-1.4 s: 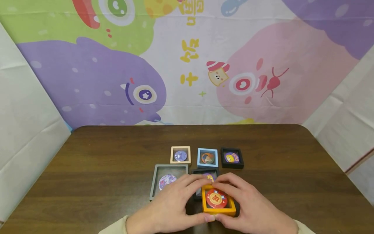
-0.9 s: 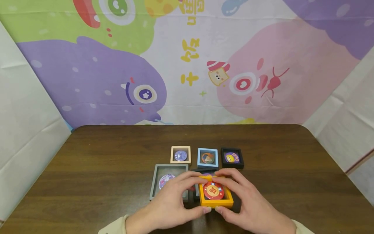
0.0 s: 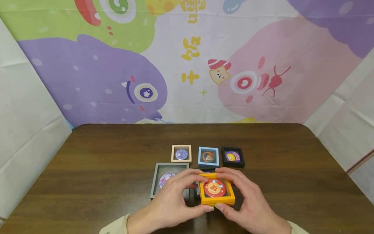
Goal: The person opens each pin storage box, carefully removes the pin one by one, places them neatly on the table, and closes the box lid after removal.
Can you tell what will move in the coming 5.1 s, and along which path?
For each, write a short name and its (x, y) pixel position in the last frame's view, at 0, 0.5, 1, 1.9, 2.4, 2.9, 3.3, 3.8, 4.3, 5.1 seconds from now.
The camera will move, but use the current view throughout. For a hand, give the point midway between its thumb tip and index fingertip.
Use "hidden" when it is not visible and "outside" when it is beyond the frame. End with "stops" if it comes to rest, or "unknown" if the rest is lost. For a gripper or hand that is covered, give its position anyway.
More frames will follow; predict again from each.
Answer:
orange pin storage box: (216, 189) (215, 188) (212, 195) (208, 192) (210, 191) (213, 195) (203, 181) (199, 175) (199, 177) (202, 184)
red round pin: (214, 189) (213, 188) (211, 195) (205, 191) (210, 191) (213, 197) (211, 201) (202, 218) (200, 213) (200, 213)
left hand: (208, 190) (206, 190) (202, 184) (197, 175) (199, 180) (202, 187) (193, 174) (188, 167) (189, 167) (191, 169)
right hand: (213, 186) (211, 182) (212, 182) (210, 182) (208, 193) (207, 196) (207, 204) (198, 216) (195, 212) (207, 183)

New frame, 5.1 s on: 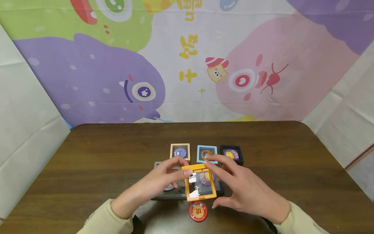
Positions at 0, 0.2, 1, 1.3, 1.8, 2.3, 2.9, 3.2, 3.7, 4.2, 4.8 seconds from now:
orange pin storage box: (200, 182) (200, 183) (200, 180) (201, 181) (206, 181) (229, 178) (236, 181) (236, 180) (238, 173) stops
left hand: (189, 167) (189, 168) (191, 176) (192, 179) (198, 183) (197, 176) (198, 177) (197, 177) stops
right hand: (205, 181) (204, 183) (206, 185) (207, 189) (205, 191) (229, 187) (238, 189) (238, 190) (217, 187) (214, 191) (214, 186)

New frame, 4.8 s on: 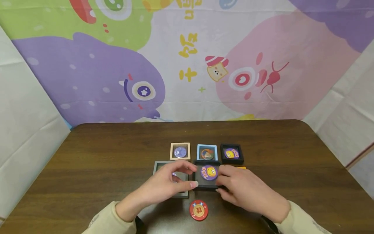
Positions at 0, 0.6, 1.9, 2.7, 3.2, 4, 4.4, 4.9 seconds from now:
large black pin storage box: (209, 177) (205, 180) (205, 174) (205, 175) (204, 174) (198, 180) (197, 179) (202, 181)
purple pin with yellow cartoon: (210, 172) (206, 176) (205, 170) (205, 171) (204, 171) (198, 178) (197, 178) (202, 179)
left hand: (195, 174) (198, 180) (196, 174) (196, 176) (195, 173) (188, 161) (186, 159) (191, 163)
right hand: (214, 186) (214, 192) (207, 168) (209, 167) (207, 168) (202, 173) (210, 167) (204, 184)

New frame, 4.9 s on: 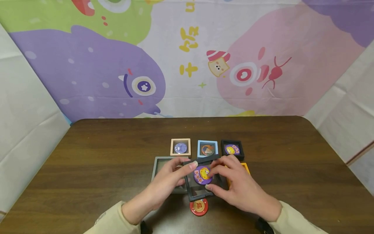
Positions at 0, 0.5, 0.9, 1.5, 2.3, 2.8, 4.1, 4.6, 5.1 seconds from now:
large black pin storage box: (203, 177) (205, 180) (206, 181) (194, 166) (192, 166) (194, 166) (202, 171) (202, 171) (201, 175)
purple pin with yellow cartoon: (203, 175) (206, 177) (206, 178) (222, 173) (218, 206) stops
left hand: (192, 159) (195, 163) (195, 165) (185, 155) (183, 155) (185, 157) (194, 173) stops
right hand: (205, 180) (205, 181) (205, 182) (223, 178) (221, 208) (217, 192) (209, 177) (209, 180) (206, 187)

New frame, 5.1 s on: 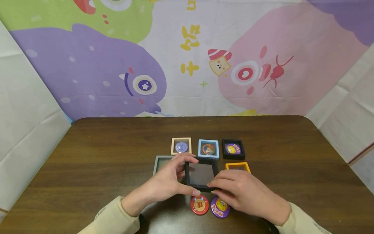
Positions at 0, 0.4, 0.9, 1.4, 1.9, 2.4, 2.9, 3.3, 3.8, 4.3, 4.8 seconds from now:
large black pin storage box: (202, 174) (205, 175) (206, 177) stops
large gray pin storage box: (165, 165) (165, 165) (165, 165) (165, 165) (165, 165) (172, 176) (172, 176) (179, 175) (198, 173) (202, 176) (203, 178)
large lavender patterned pin: (172, 175) (172, 175) (172, 175) (172, 175) (172, 175) (169, 175) (169, 175) (174, 174) (193, 172) (198, 175) (198, 178)
left hand: (196, 173) (196, 172) (193, 167) (192, 165) (181, 167) (173, 172) (169, 175) (174, 174) (193, 173) (196, 178) (197, 182)
right hand: (207, 187) (211, 187) (213, 187) (217, 189) (218, 189) (220, 183) (221, 180) (217, 176) (204, 179) (204, 176) (207, 170)

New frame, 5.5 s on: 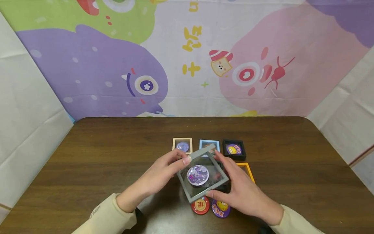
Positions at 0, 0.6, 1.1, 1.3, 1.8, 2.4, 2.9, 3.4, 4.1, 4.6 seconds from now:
large gray pin storage box: (202, 175) (201, 182) (205, 190) (205, 190) (203, 188) (184, 169) (177, 172) (174, 174) (172, 176) (173, 177)
large lavender patterned pin: (198, 175) (199, 188) (205, 198) (206, 200) (209, 201) (240, 201) (242, 209) stops
left hand: (187, 159) (187, 160) (189, 164) (189, 164) (186, 162) (168, 147) (165, 150) (161, 150) (162, 153) (169, 164)
right hand: (208, 168) (201, 183) (198, 197) (199, 200) (209, 194) (230, 189) (230, 194) (228, 195) (227, 192) (226, 190)

